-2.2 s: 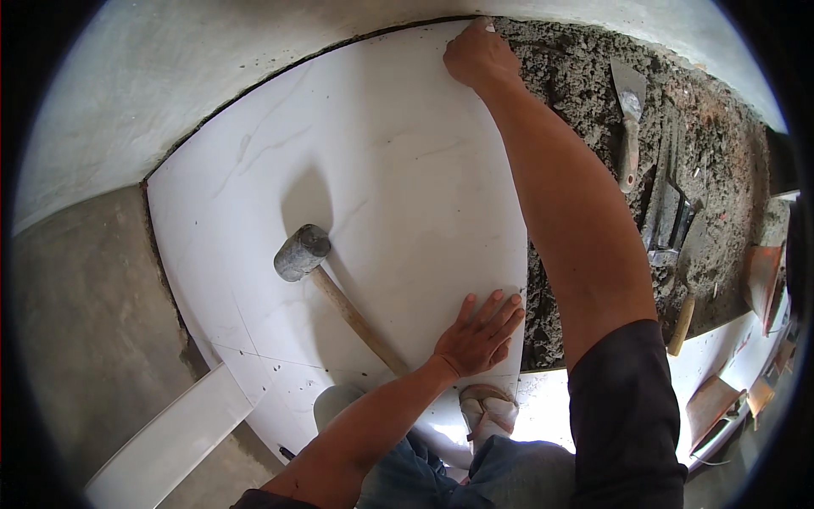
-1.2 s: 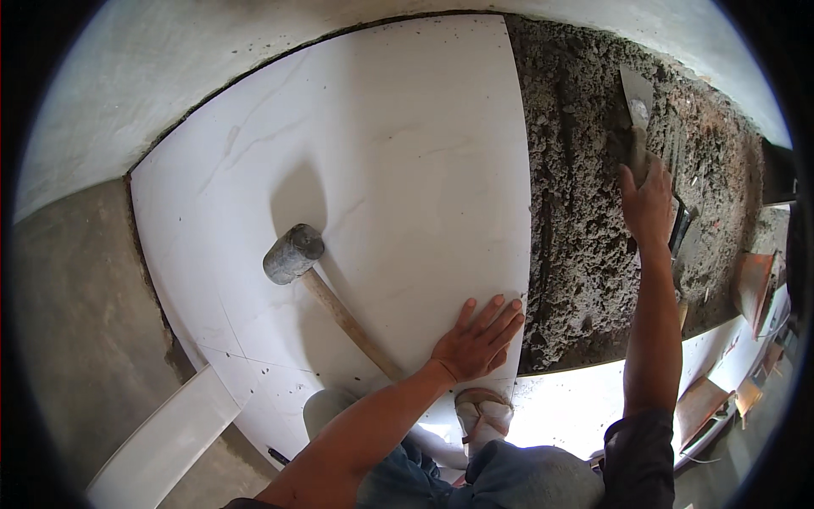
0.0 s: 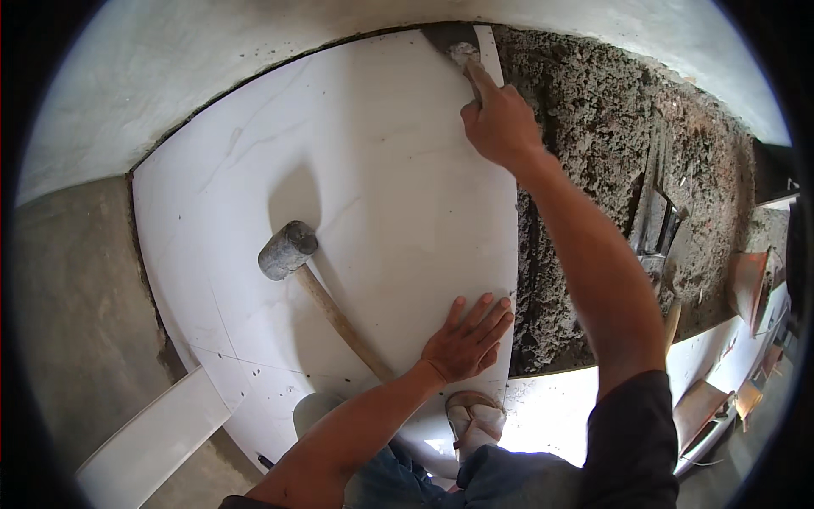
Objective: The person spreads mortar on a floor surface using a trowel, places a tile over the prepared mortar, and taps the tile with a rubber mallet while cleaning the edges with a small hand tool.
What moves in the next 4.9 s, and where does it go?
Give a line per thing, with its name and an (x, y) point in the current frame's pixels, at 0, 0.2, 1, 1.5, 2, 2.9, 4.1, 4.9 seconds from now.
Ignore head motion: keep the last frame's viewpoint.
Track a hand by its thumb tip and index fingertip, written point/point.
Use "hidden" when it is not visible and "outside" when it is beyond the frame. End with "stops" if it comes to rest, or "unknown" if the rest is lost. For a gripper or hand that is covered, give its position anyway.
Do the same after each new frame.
putty knife: (468, 61) (444, 61) (490, 61) (492, 55) (500, 59) (501, 74) (496, 67) (462, 60)
right hand: (469, 105)/(469, 73) (461, 94)/(461, 61) (497, 90)/(497, 65) (505, 77)/(500, 55) (505, 102)/(511, 69) (517, 104)/(528, 105) (503, 97)/(513, 82) (478, 86)/(478, 88)

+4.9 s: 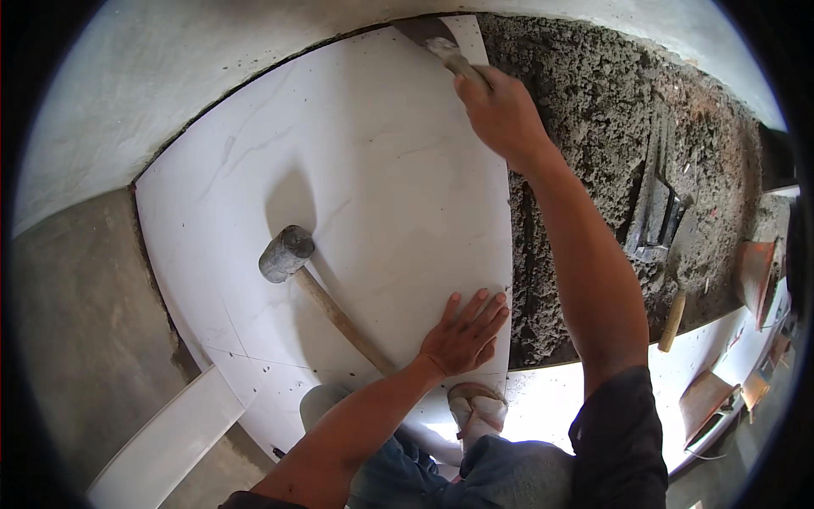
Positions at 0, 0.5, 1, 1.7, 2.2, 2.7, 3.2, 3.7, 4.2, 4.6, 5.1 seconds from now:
rubber mallet with wooden handle: (309, 282) (309, 282) (309, 282) (327, 268) (292, 172) (384, 178) (384, 180) (394, 134) (364, 127) (310, 263) (288, 282)
putty knife: (448, 53) (530, 82) (664, 139) (656, 178) stops
left hand: (491, 337)/(504, 309) (488, 336)/(502, 309) (490, 332)/(501, 306) (281, 298)/(252, 291) (256, 285)/(228, 275) (254, 265)/(227, 268) (257, 260)/(226, 260) unknown
right hand: (465, 81)/(467, 81) (534, 108)/(549, 99) (644, 156)/(649, 155) (367, 308)/(380, 293) (352, 226)/(363, 210) (413, 230)/(433, 227) (420, 211)/(434, 227) (427, 191)/(441, 214) (403, 194)/(422, 219) (344, 277)/(378, 279) (362, 77)/(372, 36)

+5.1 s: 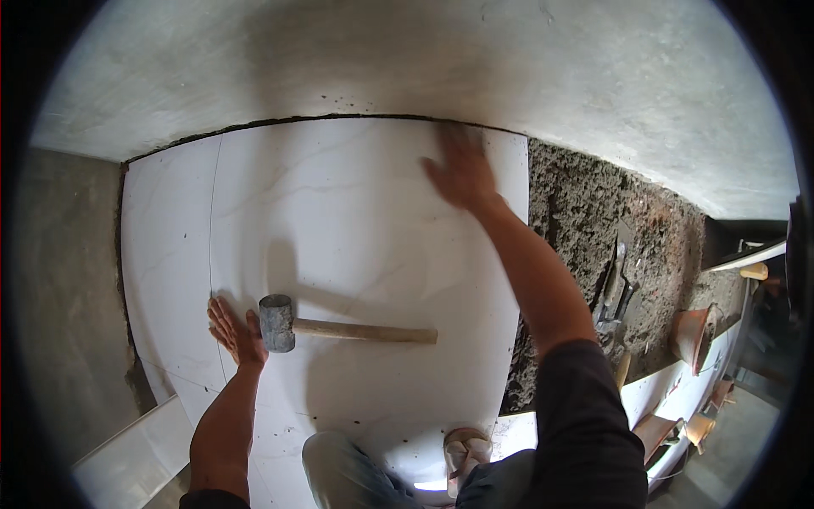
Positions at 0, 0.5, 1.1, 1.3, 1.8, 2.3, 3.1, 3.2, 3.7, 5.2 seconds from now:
rubber mallet with wooden handle: (320, 328) (320, 328) (320, 328) (320, 328) (320, 328) (320, 328) (320, 328) (323, 324) (478, 319) (460, 403)
right hand: (430, 157)/(448, 123) (414, 156)/(418, 134) (436, 137)/(447, 129) (442, 139)/(446, 128) (425, 145)/(428, 139) (279, 166)/(281, 144) (454, 268)/(480, 243) (366, 337)/(377, 304) (488, 308)/(482, 302) (473, 379)/(458, 387)

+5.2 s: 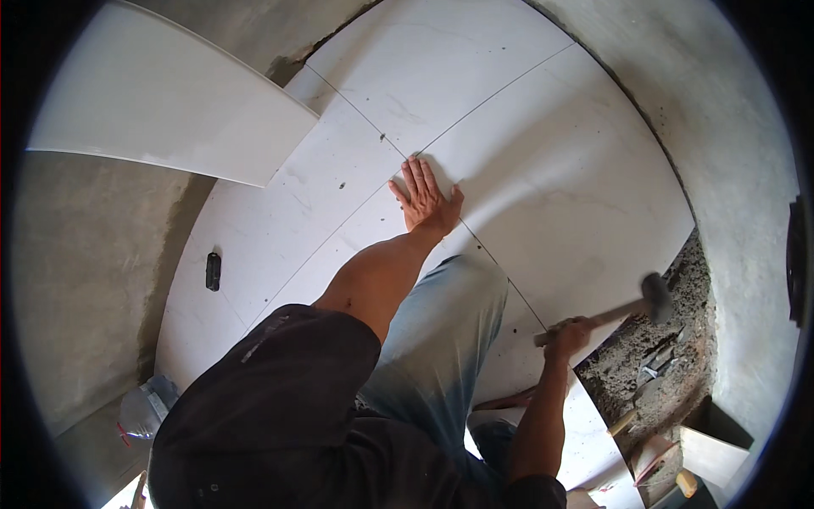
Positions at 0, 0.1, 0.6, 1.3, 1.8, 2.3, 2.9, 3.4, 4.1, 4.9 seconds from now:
rubber mallet with wooden handle: (623, 310) (622, 297) (626, 305) (651, 288) (630, 258) (643, 243) (656, 254) (668, 240) (675, 234) (666, 229)
right hand: (601, 318)/(575, 321) (599, 315)/(573, 319) (587, 314)/(563, 317) (617, 297)/(589, 299) (617, 293)/(589, 293) (615, 279)/(590, 287) (635, 263)/(610, 267) (649, 257)/(624, 262) (649, 258)/(626, 266) (652, 246)/(631, 254)

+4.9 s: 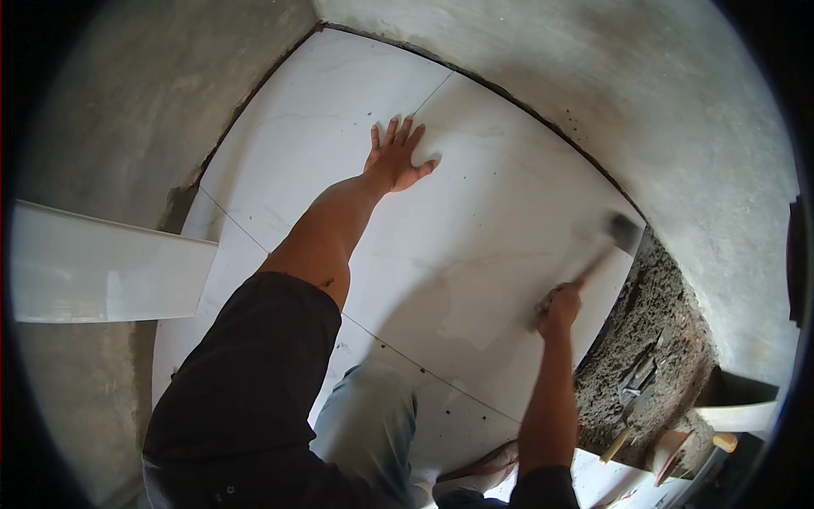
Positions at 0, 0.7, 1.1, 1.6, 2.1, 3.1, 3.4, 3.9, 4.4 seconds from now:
rubber mallet with wooden handle: (598, 260) (590, 258) (606, 276) (592, 254) (609, 266) (599, 270) (588, 240) (603, 253) (596, 290)
right hand: (591, 276)/(567, 291) (587, 281)/(559, 294) (596, 289)/(566, 298) (587, 284)/(562, 300) (584, 289)/(562, 310) (583, 286)/(555, 300) (579, 270)/(553, 292) (587, 288)/(565, 302) (572, 313)/(550, 331)

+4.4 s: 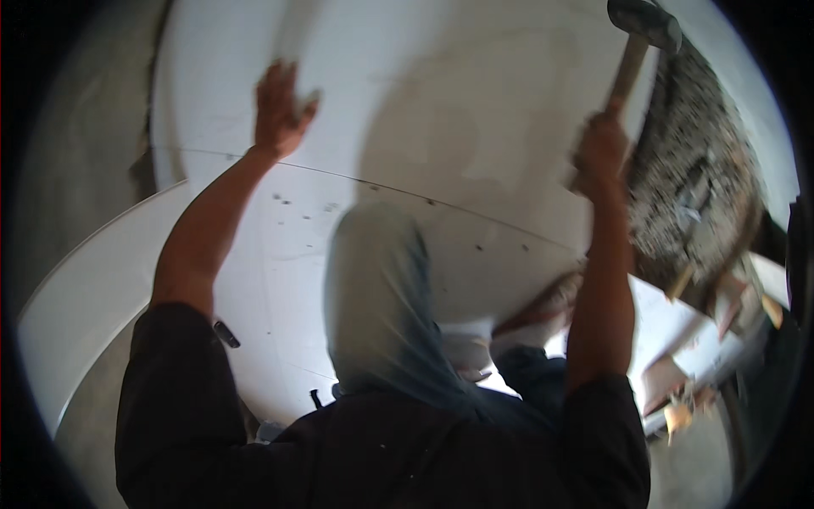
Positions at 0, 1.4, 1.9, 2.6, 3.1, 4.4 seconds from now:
rubber mallet with wooden handle: (628, 71) (628, 118) (635, 81) (665, 44) (604, 44) (596, 64)
long flat trowel with black handle: (692, 204) (692, 204) (692, 204) (692, 204) (692, 204) (663, 138)
right hand: (605, 101)/(582, 127) (621, 137)/(600, 163) (627, 113)/(600, 134) (655, 63)/(627, 79) (592, 63)/(571, 84) (690, 165)/(675, 152)

